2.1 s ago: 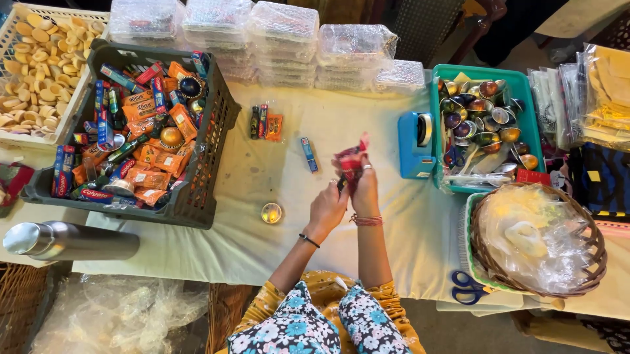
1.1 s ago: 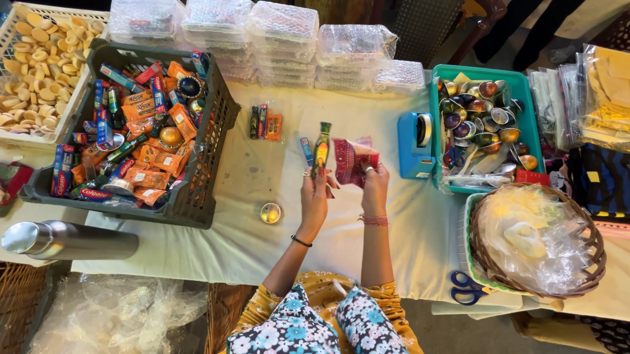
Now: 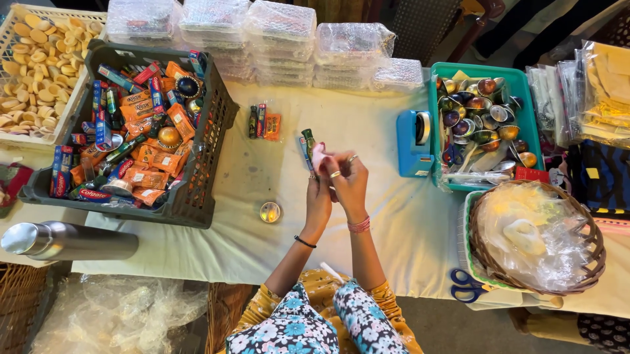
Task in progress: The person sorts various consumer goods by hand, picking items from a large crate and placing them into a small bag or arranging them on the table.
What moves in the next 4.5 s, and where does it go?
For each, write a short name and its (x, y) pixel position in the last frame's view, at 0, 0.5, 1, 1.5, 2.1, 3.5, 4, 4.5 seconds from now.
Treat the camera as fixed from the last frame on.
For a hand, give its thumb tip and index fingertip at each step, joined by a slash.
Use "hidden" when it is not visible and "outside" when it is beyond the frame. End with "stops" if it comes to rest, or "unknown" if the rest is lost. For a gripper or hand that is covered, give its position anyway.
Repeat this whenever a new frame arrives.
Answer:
small green bottle with yellow label: (311, 150) (339, 179) (341, 180) (348, 171) (353, 185) (356, 189) (350, 150) (341, 162)
red patterned cloth: (324, 163) (347, 160) (351, 160) (345, 161) (363, 155) (373, 161) (352, 157) (339, 167)
left hand: (322, 169)/(330, 165) (344, 190)/(340, 196) (348, 192)/(340, 196) (351, 191)/(340, 190) (357, 201)/(343, 205) (355, 204)/(343, 209) (354, 172)/(345, 184) (353, 185)/(350, 196)
right hand: (331, 159)/(331, 162) (360, 154)/(356, 152) (358, 151)/(360, 149) (363, 152)/(350, 159) (368, 152)/(359, 158) (377, 156)/(368, 151) (376, 149)/(350, 142) (343, 167)/(337, 158)

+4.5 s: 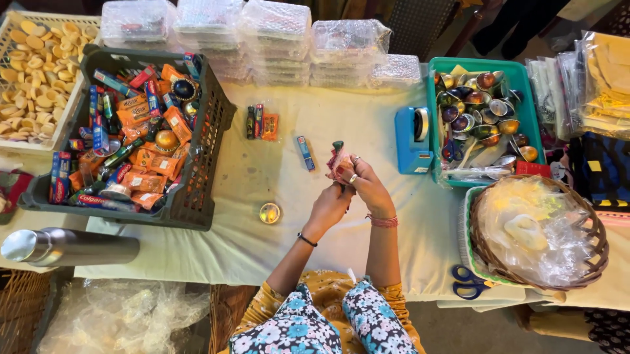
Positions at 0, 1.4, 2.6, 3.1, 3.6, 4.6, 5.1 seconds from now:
small green bottle with yellow label: (340, 162) (314, 144) (349, 157) (351, 159) (355, 153) (350, 176) (350, 178)
red patterned cloth: (338, 167) (332, 159) (347, 151) (351, 152) (346, 155) (364, 156) (358, 158)
left hand: (352, 185)/(349, 196) (320, 148)/(307, 124) (346, 175)/(336, 170) (345, 174)/(335, 165) (351, 174)/(340, 174) (340, 175)/(346, 192) (351, 188)/(345, 192)
right hand: (342, 167)/(335, 158) (333, 167)/(325, 163) (355, 151)/(350, 147) (364, 146)/(356, 139) (369, 145)/(352, 142) (374, 143)/(350, 141) (370, 148)/(361, 140)

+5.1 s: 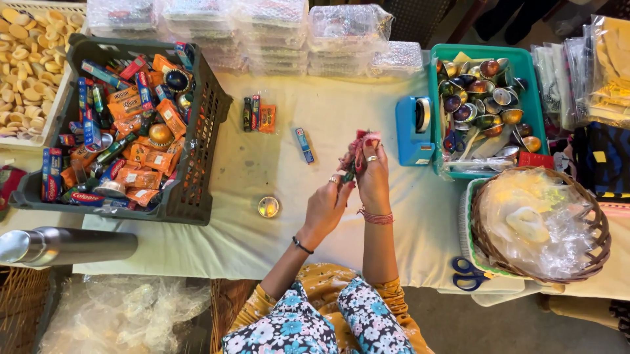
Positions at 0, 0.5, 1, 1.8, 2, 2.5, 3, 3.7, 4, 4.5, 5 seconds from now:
small green bottle with yellow label: (348, 173) (351, 179) (350, 176) (353, 171) (344, 124) (338, 154) (356, 144) (353, 128) (336, 140) (355, 161) (355, 147)
red patterned cloth: (357, 152) (361, 151) (360, 153) (358, 151) (345, 150) (357, 154) (353, 146) (341, 150) (345, 159) (377, 154) (356, 145)
left hand: (350, 183)/(344, 187) (341, 191)/(342, 208) (339, 187)/(342, 207) (347, 186)/(346, 203) (340, 160)/(315, 155) (341, 169)/(330, 143) (351, 169)/(343, 178) (331, 151)/(336, 174) (314, 150)/(310, 140) (343, 176)/(337, 153) (348, 168)/(340, 156)
right hand: (369, 142)/(360, 133) (373, 140)/(358, 133) (370, 139)/(353, 139) (367, 136)/(349, 133) (349, 140)/(333, 132) (366, 145)/(353, 151) (365, 140)/(355, 137) (344, 147)/(334, 147) (350, 146)/(332, 148) (383, 138)/(370, 146) (371, 142)/(354, 152)

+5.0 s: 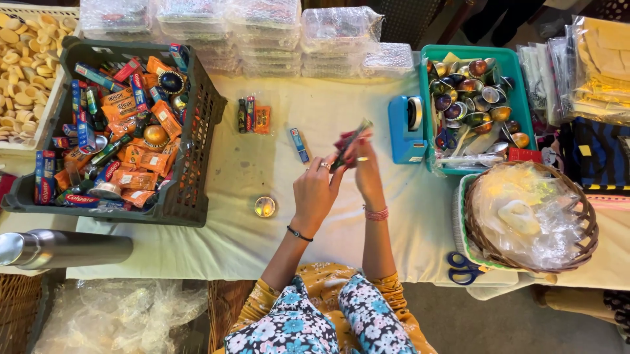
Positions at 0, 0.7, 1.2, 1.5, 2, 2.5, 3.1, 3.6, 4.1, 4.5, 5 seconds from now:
small green bottle with yellow label: (349, 147) (347, 134) (358, 166) (356, 147) (356, 155) (356, 178) (357, 143) (355, 166) (337, 132) (326, 164) (300, 179)
red patterned cloth: (350, 146) (344, 152) (378, 145) (357, 149) (374, 146) (371, 153) (349, 152) (361, 152) (338, 158) (343, 167) (392, 164)
left hand: (342, 168)/(335, 155) (336, 165)/(339, 171) (355, 178)/(352, 177) (344, 166)/(348, 180) (336, 159)/(338, 173) (355, 192)/(344, 198) (348, 170)/(347, 181) (351, 181)/(351, 205) (343, 168)/(306, 137) (342, 184)/(325, 148) (307, 185)/(305, 194)
right hand: (365, 142)/(349, 152) (342, 150)/(337, 138) (383, 138)/(370, 129) (366, 139)/(355, 131) (387, 139)/(368, 132) (378, 140)/(368, 138) (352, 144)/(349, 136) (374, 135)/(349, 135) (341, 146)/(324, 143) (344, 153)/(341, 173) (411, 146)/(391, 146)

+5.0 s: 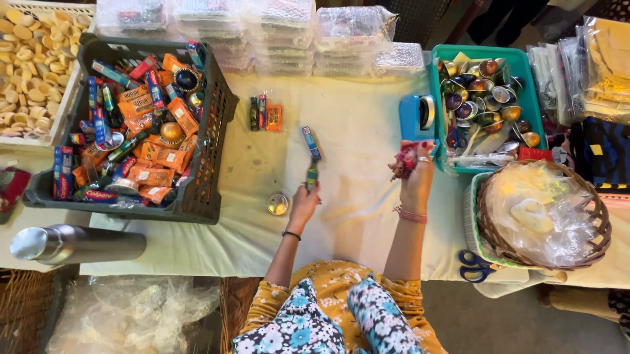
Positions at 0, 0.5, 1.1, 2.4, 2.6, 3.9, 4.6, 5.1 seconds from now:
small green bottle with yellow label: (312, 176) (283, 158) stops
red patterned cloth: (406, 161) (395, 199) (366, 213) (340, 189) (340, 188) (333, 140) (336, 138) (335, 148)
round metallic capsule with yellow spot: (278, 204) (281, 217) (286, 233) (322, 186) (322, 185) hidden hidden hidden
left hand: (318, 182)/(315, 190) (292, 213)/(281, 198) (292, 236)/(281, 221) (324, 202)/(317, 184) (325, 197)/(319, 180) (324, 156)/(339, 148) (309, 153)/(329, 144) (313, 154)/(336, 149)
right hand: (425, 144)/(405, 143) (404, 186)/(393, 184) (370, 208)/(370, 210) (334, 201)/(332, 183) (326, 198)/(328, 183) (333, 158)/(328, 144) (333, 155)/(326, 143) (342, 158)/(336, 142)

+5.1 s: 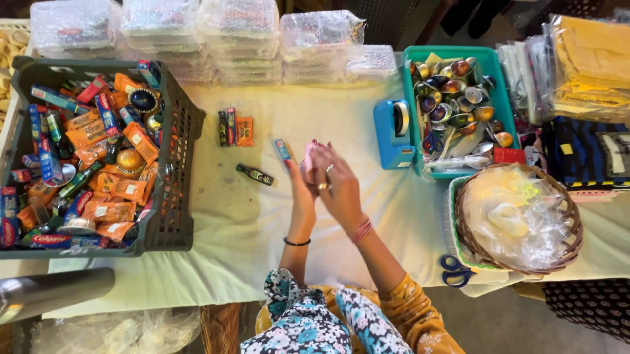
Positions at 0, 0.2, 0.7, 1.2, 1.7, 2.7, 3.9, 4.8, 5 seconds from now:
red patterned cloth: (311, 160) (306, 162) (312, 153) (314, 161) (317, 164) (330, 165) (326, 173) (319, 154) (309, 155)
round metallic capsule with yellow spot: hidden (295, 158) (300, 164) (306, 169) (312, 177) (320, 154) (313, 150) (311, 171) (299, 170)
left hand: (288, 164)/(313, 156) (274, 160)/(301, 152) (296, 159)/(312, 169) (290, 156)/(315, 159) (312, 164)/(323, 159) (316, 162)/(308, 151) (313, 157)/(306, 142) (325, 177)/(325, 155) (319, 171)/(309, 146)
right hand: (319, 170)/(312, 154) (309, 187)/(302, 175) (316, 169)/(310, 153) (325, 179)/(316, 162) (324, 158)/(325, 152) (335, 157)/(336, 153) (329, 157)/(332, 151) (327, 171)/(319, 156) (333, 178)/(316, 167)

